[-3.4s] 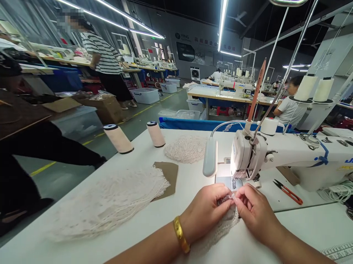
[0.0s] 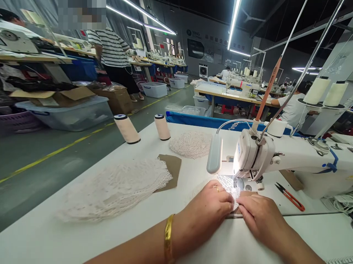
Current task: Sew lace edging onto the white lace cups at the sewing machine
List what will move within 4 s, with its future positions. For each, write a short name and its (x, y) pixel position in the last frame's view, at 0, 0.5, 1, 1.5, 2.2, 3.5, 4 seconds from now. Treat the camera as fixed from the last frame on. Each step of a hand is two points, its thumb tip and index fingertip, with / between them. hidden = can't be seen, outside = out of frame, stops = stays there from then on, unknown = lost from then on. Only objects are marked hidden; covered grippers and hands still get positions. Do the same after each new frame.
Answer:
white lace cup piece: (229, 189) (228, 182) (228, 177) (229, 172) (238, 213) (238, 198) (237, 195)
left hand: (229, 204)/(231, 218) (230, 200)/(235, 210) (230, 197)/(233, 204) (230, 190)/(228, 194) (228, 205)/(221, 212) (223, 198)/(227, 207) (229, 202)/(235, 209)
right hand: (243, 205)/(237, 211) (245, 202)/(236, 205) (246, 199)/(236, 199) (244, 197)/(235, 195) (241, 203)/(250, 214) (244, 205)/(236, 210) (244, 202)/(236, 203)

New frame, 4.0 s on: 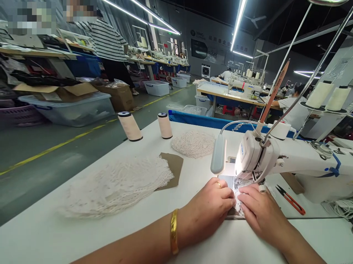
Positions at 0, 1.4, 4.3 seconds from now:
white lace cup piece: (238, 197) (240, 189) (132, 196)
left hand: (230, 203)/(236, 210) (229, 203)/(235, 208) (146, 187)/(145, 191)

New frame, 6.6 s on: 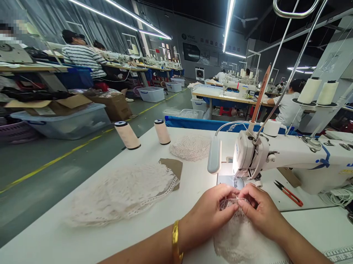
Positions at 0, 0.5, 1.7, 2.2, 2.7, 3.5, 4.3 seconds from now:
white lace cup piece: (237, 230) (237, 228) (237, 211) (237, 205) (237, 188) (236, 190) (237, 193)
left hand: (238, 206)/(238, 206) (234, 199)/(227, 203) (233, 202)/(234, 200) (234, 232)/(231, 212) (229, 193)/(231, 195) (240, 198)/(226, 206) (234, 204)/(231, 216)
right hand: (240, 200)/(240, 205) (240, 195)/(241, 202) (246, 191)/(238, 192) (243, 203)/(239, 197) (245, 185)/(242, 190) (244, 186)/(245, 197) (241, 204)/(250, 215)

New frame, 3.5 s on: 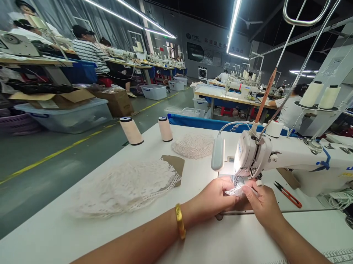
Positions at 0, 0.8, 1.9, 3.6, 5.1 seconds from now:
white lace cup piece: (236, 189) (237, 192) (237, 189) (234, 177) (236, 202)
left hand: (240, 197)/(226, 204) (234, 203)/(231, 215) (228, 205)/(232, 217) unknown
right hand: (245, 185)/(245, 196) (241, 203)/(249, 214) (244, 209)/(237, 214) (250, 195)/(237, 189) (252, 198)/(239, 199)

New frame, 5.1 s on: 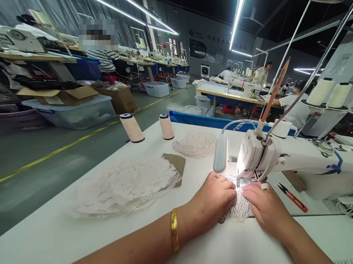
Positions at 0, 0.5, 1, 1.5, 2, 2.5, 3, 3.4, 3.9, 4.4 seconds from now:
white lace cup piece: (239, 204) (238, 192) (235, 184) (232, 172) (232, 172) (214, 217) (227, 227) (230, 226) (229, 227) (228, 228)
left hand: (233, 198)/(234, 201) (233, 216)/(231, 228) (229, 200)/(229, 211) (234, 188)/(233, 197) (229, 196)/(228, 184) (211, 186)/(210, 184) (225, 190)/(226, 199) (230, 193)/(239, 194) (230, 192)/(236, 194) (229, 192)/(231, 200)
right hand: (255, 200)/(242, 201) (249, 213)/(240, 218) (252, 202)/(238, 202) (253, 196)/(240, 185) (251, 198)/(236, 193) (235, 230)/(220, 231) (240, 201)/(239, 198) (242, 196)/(240, 205) (242, 198)/(241, 206) (240, 202)/(237, 197)

